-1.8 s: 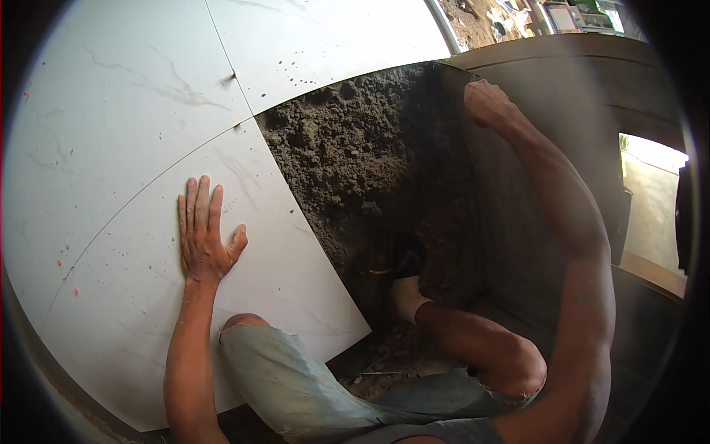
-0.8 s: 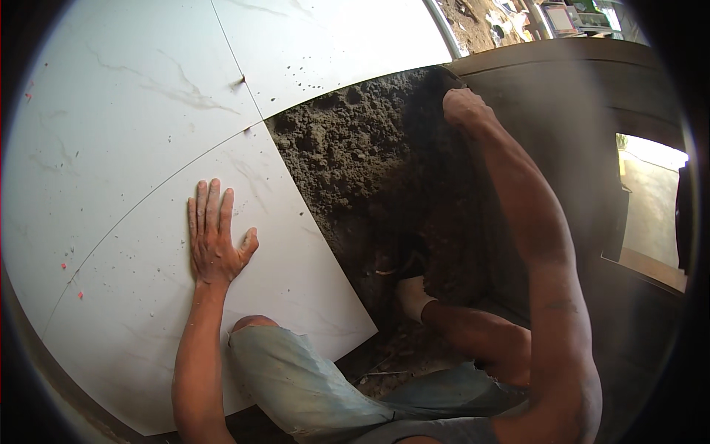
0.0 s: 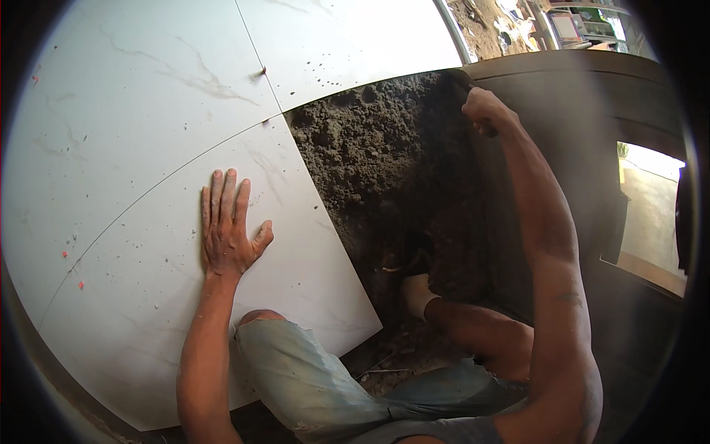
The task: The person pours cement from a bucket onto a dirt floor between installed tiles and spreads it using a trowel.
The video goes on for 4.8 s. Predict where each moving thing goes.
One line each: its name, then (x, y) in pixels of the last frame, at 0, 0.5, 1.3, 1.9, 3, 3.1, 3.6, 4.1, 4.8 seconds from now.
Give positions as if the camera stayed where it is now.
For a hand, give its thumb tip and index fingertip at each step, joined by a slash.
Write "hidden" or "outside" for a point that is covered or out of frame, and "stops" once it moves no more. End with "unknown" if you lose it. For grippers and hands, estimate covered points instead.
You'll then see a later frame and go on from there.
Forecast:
steel trowel with wooden handle: (466, 87) (479, 87) (488, 87) (448, 93) (322, 126) (342, 142) (373, 161) (425, 130) (417, 97)
right hand: (467, 105)/(474, 114) (485, 113)/(488, 113) (497, 108)/(501, 114) (455, 116)/(461, 119) (361, 160)/(371, 169) (374, 180)/(381, 187) (399, 188)/(406, 190) (451, 152)/(453, 147) (432, 116)/(436, 110)

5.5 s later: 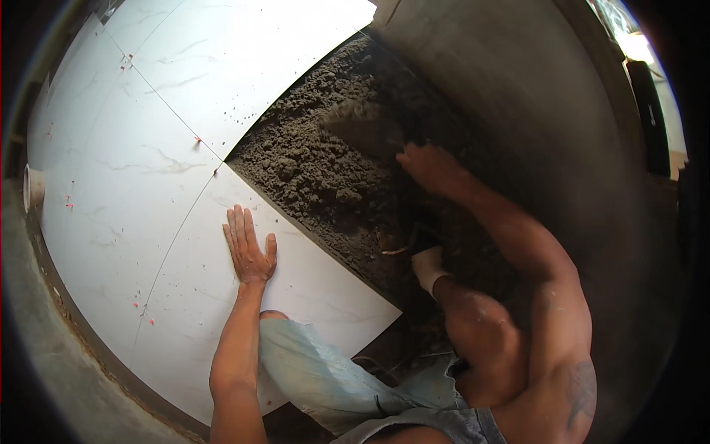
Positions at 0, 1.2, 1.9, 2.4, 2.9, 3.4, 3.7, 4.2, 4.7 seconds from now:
steel trowel with wooden handle: (379, 137) (381, 70) (358, 96) (392, 79) (294, 158) (270, 187) (353, 127) (413, 113) (411, 125)
left hand: (269, 229)/(245, 204) (262, 230)/(235, 203) (305, 46)/(289, 33) (301, 124)/(297, 96) (251, 245)/(227, 221) (246, 255)/(222, 231) (250, 244)/(227, 219) (253, 245)/(230, 220) (256, 243)/(234, 217)
right hand: (401, 153)/(413, 152) (393, 59)/(404, 74) (374, 86)/(384, 105) (400, 78)/(409, 98) (307, 152)/(322, 174) (287, 187)/(307, 194) (353, 150)/(358, 152) (419, 130)/(421, 141) (420, 119)/(426, 136)

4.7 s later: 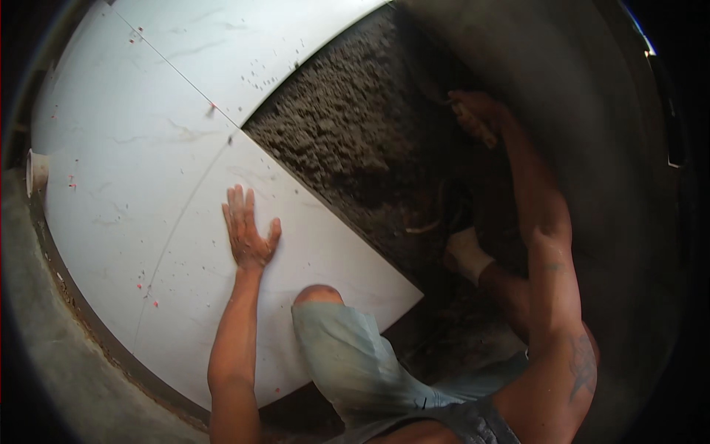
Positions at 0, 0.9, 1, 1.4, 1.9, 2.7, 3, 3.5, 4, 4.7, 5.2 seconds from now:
steel trowel with wooden handle: (442, 94) (424, 219) (373, 205) (380, 203) (323, 160) (482, 126) (478, 141) (468, 93) (464, 84) (503, 164) (484, 171)
left hand: (275, 216)/(250, 187) (279, 228)/(254, 203) (275, 228)/(250, 202) (271, 224)/(245, 198) (277, 224)/(251, 198) (292, 214)/(263, 186) unknown
right hand: (451, 89)/(457, 106) (425, 245)/(431, 248) (386, 233)/(393, 237) (379, 231)/(383, 239) (341, 184)/(349, 185) (478, 135)/(470, 146) (476, 141)/(461, 152) (477, 94)/(478, 112) (470, 90)/(473, 109) (499, 177)/(491, 193) (492, 179)/(485, 195)

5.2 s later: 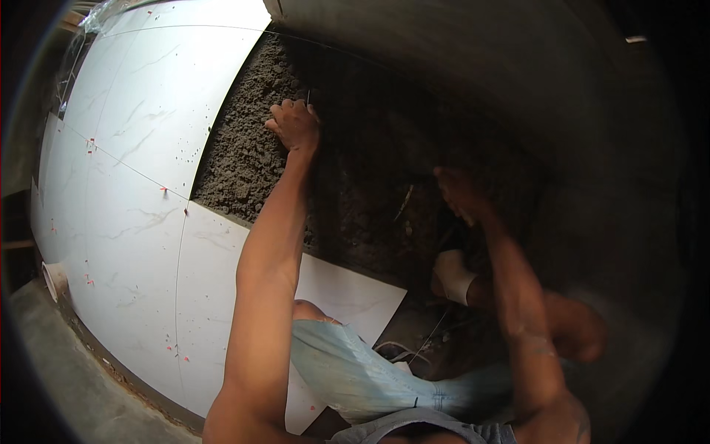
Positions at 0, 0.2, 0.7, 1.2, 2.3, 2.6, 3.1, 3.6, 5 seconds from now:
steel trowel with wooden handle: (426, 155) (401, 92) (373, 52) (360, 47) (333, 142) (380, 105) (303, 79) (369, 127) (386, 194)
left hand: (313, 106)/(304, 102) (317, 98)/(307, 99) (313, 96)/(308, 97) (316, 97)/(310, 97) (293, 210)/(293, 193) (271, 178)/(263, 166) (251, 225)/(229, 217) (237, 233)/(217, 225) (246, 234)/(221, 226)
right hand: (437, 161)/(437, 180) (412, 107)/(425, 111) (385, 77)/(389, 63) (374, 72)/(381, 64) (362, 168)/(368, 154) (386, 127)/(389, 129) (330, 96)/(335, 98) (376, 124)/(380, 149) (374, 224)/(374, 224)

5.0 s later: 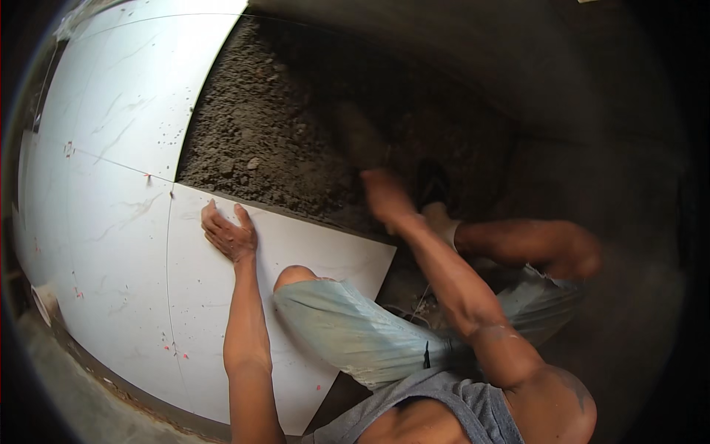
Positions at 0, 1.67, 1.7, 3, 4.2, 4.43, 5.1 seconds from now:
steel trowel with wooden handle: (366, 149) (398, 165) (374, 172) (437, 180) (256, 165) (259, 153) hidden
left hand: (236, 204)/(210, 199) (245, 199)/(218, 196) (241, 203)/(215, 201) (256, 198)/(228, 195) (243, 201)/(217, 195) (231, 204)/(205, 200) (229, 196)/(206, 189)
right hand: (358, 176)/(357, 179) (394, 198)/(390, 192) (384, 206)/(379, 200) (412, 194)/(408, 200) (270, 176)/(284, 175) (280, 153)/(299, 157) (528, 176)/(520, 166)

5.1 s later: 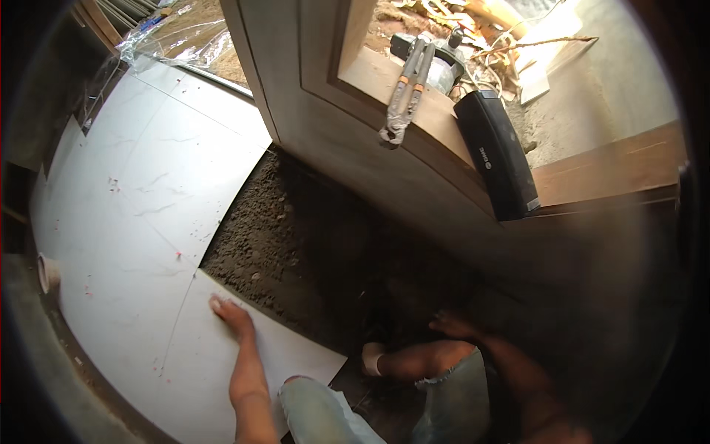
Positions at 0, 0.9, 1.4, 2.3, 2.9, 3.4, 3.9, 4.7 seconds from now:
steel trowel with wooden handle: hidden (526, 354) (554, 380) hidden hidden hidden hidden hidden
left hand: (237, 297)/(225, 288) (499, 164)/(501, 118) outside outside unknown
right hand: (431, 332)/(437, 320) (524, 369)/(527, 366) (550, 406)/(559, 403) unknown

